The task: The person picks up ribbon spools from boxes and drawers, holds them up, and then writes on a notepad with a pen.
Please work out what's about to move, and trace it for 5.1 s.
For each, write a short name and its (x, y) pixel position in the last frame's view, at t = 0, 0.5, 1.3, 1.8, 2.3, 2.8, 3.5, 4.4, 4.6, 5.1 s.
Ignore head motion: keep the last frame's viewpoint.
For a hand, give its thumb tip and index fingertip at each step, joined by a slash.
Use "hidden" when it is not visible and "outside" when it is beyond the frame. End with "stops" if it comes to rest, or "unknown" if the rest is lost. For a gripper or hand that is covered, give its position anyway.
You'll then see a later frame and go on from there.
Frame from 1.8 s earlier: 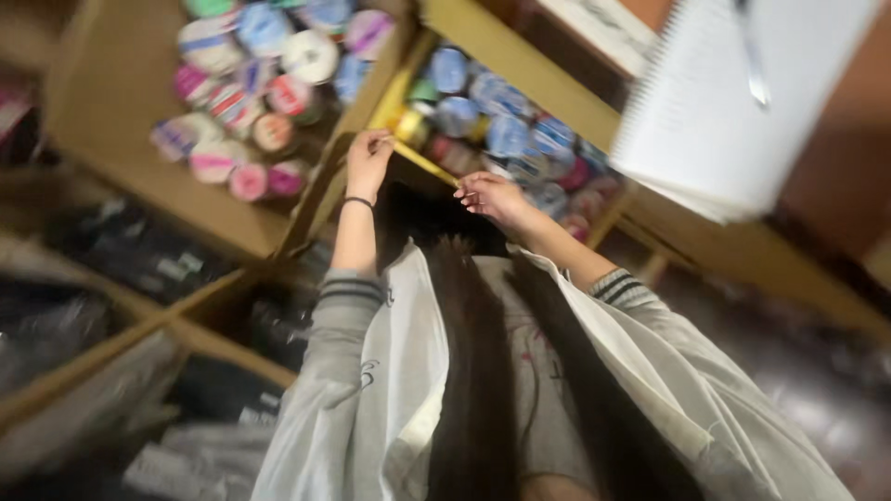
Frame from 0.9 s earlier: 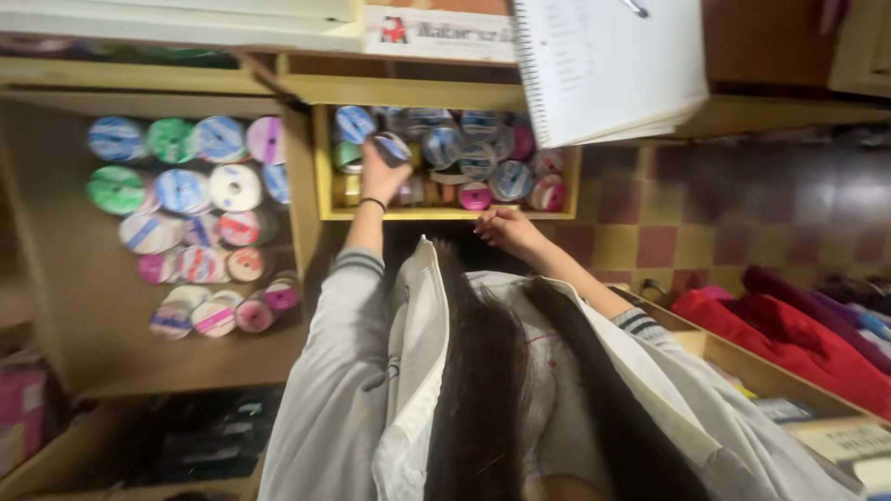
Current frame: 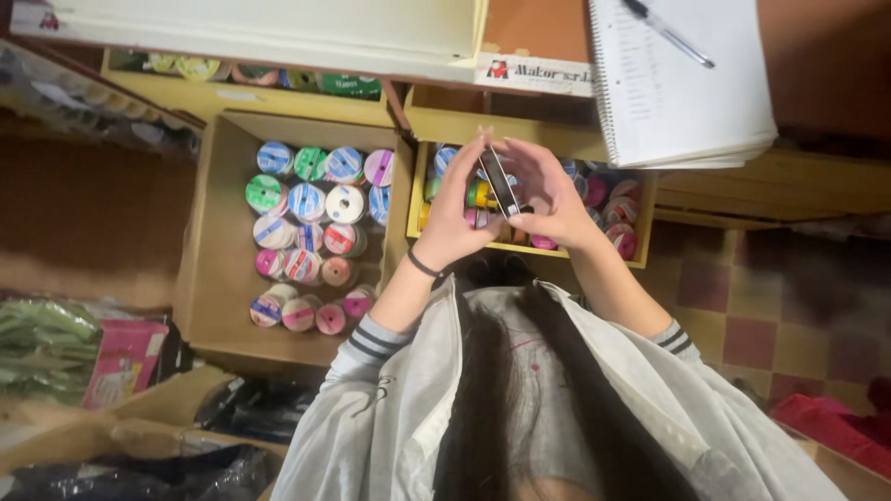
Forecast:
black ribbon spool with blue label: (498, 181) (541, 196) (553, 181) (537, 169) (535, 162) (540, 172) (553, 182) (585, 158) (555, 151) (586, 181)
clear pen with black cap: (668, 32) (668, 32) (668, 32) (668, 32) (668, 32) (668, 32) (668, 32) (668, 32) (668, 32) (645, 37)
left hand: (507, 220)/(485, 137) (528, 206)/(551, 157) (545, 188)/(545, 133) (498, 169)/(522, 157) (496, 151)/(565, 144) (520, 143)/(574, 148) (575, 168)/(579, 171) (642, 193)/(608, 105) (607, 167)/(564, 102) (607, 169)/(623, 145)
right hand: (505, 226)/(507, 135) (534, 235)/(555, 140) (548, 217)/(610, 122) (549, 211)/(599, 101) (584, 165)/(586, 129) (568, 177)/(577, 143) (588, 178)/(589, 153) (618, 173)/(624, 133) (609, 167)/(610, 125) (673, 68)/(675, 67)

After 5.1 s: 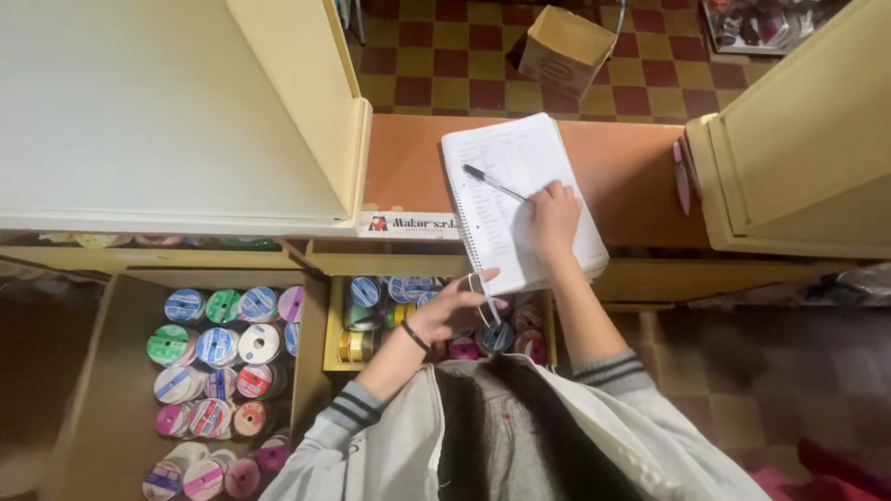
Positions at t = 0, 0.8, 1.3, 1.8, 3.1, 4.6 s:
black ribbon spool with blue label: (483, 299) (479, 305) (479, 300) (425, 309) (246, 385) (246, 385)
clear pen with black cap: (500, 185) (528, 134) (522, 135) (490, 158) hidden hidden
left hand: (481, 298)/(497, 273) (484, 306)/(491, 271) (486, 299)/(487, 268) (410, 310)/(417, 291) (222, 474)/(229, 472) (402, 353)/(403, 352)
right hand: (528, 205)/(530, 205) (493, 156)/(494, 152) (493, 158)/(493, 156) (513, 183)/(513, 173) (291, 382)/(298, 381) (480, 360)/(484, 370)

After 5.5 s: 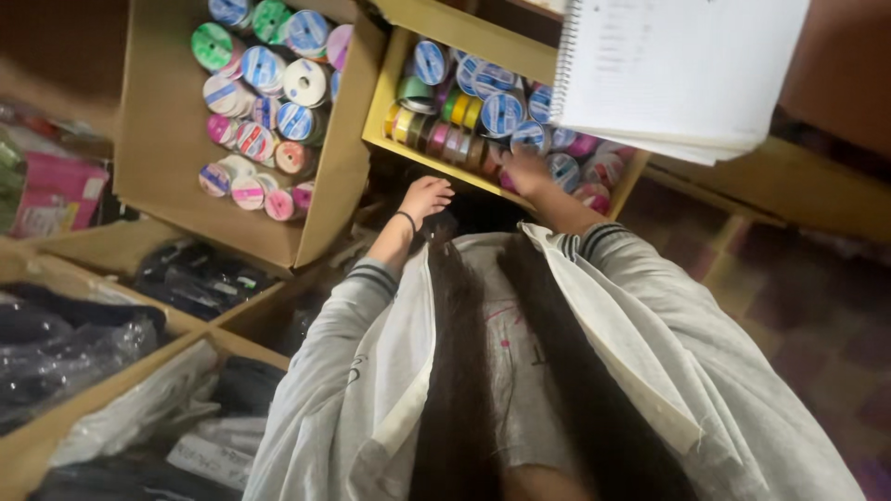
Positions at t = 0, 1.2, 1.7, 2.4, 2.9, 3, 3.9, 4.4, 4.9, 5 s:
lime green ribbon spool with pink label: (510, 178) (443, 101) (410, 64) (469, 48) (485, 63) (485, 63) (485, 62) (344, 77) (164, 163) (209, 153)
left hand: (447, 181)/(448, 183) (464, 110)/(460, 73) (470, 92)/(444, 11) (460, 20)/(503, 9) (501, 43)/(527, 27) (500, 43)/(525, 25) (500, 46)/(522, 23) (406, 97)/(372, 32) (237, 174)/(183, 163) (216, 185)/(174, 185)
right hand: (500, 162)/(505, 156) (467, 128)/(470, 115) (459, 101)/(479, 96) outside outside outside outside outside (260, 136)/(254, 130) (258, 135)/(261, 128)

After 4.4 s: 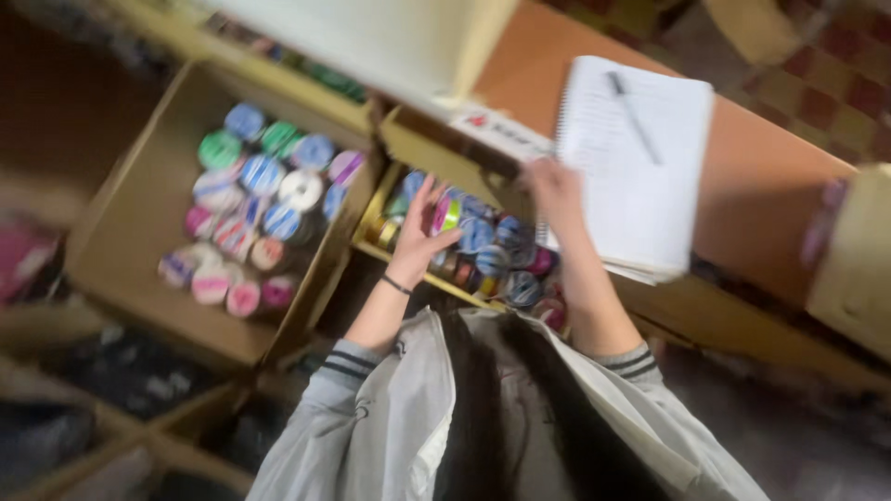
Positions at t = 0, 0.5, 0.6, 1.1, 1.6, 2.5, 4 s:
lime green ribbon spool with pink label: (447, 214) (264, 258) (270, 252) (324, 262) (323, 266) hidden hidden
left hand: (457, 229)/(431, 177) (265, 276)/(204, 261) (232, 284)/(179, 280) (227, 316)/(203, 319) (233, 312)/(206, 313) (401, 223)/(399, 214) (582, 288)/(564, 279)
right hand: (535, 158)/(532, 169) (282, 242)/(276, 236) (271, 240)/(272, 234) (318, 258)/(332, 253) (322, 265)/(324, 258) (443, 254)/(442, 244) (584, 324)/(602, 305)

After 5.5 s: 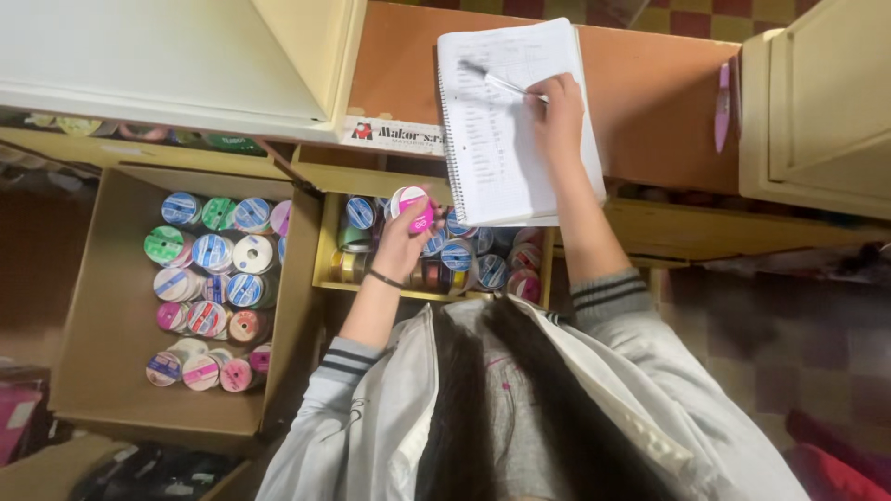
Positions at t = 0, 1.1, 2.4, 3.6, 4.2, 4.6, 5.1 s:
ribbon spool with pink and white label: (412, 209) (462, 227) stops
clear pen with black cap: (504, 82) (567, 133) stops
left hand: (423, 202)/(430, 195) (474, 226)/(467, 219) stops
right hand: (528, 97)/(530, 95) (524, 151)/(526, 147) (517, 155)/(519, 152) (521, 146)/(525, 141) stops

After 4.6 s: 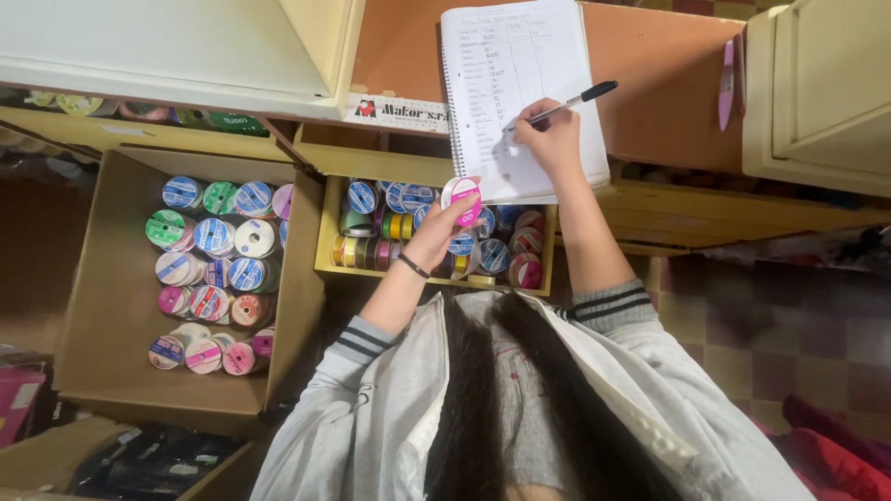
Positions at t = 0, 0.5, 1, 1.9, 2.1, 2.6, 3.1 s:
ribbon spool with pink and white label: (461, 202) (461, 201) (431, 179) (241, 303) (242, 316) (301, 314) (280, 323)
clear pen with black cap: (561, 107) (563, 108) (544, 56) (511, 118) (511, 118) hidden hidden
left hand: (475, 199)/(468, 195) (473, 199)/(468, 197) (441, 171)/(440, 168) (185, 379)/(204, 355) (175, 398)/(197, 384) (204, 380)/(222, 373) (188, 376)/(204, 368)
right hand: (518, 128)/(521, 122) (521, 125)/(522, 119) (555, 104)/(549, 90) (243, 295)/(245, 294) (241, 312)/(240, 307) (300, 310)/(300, 304) (279, 309)/(286, 305)

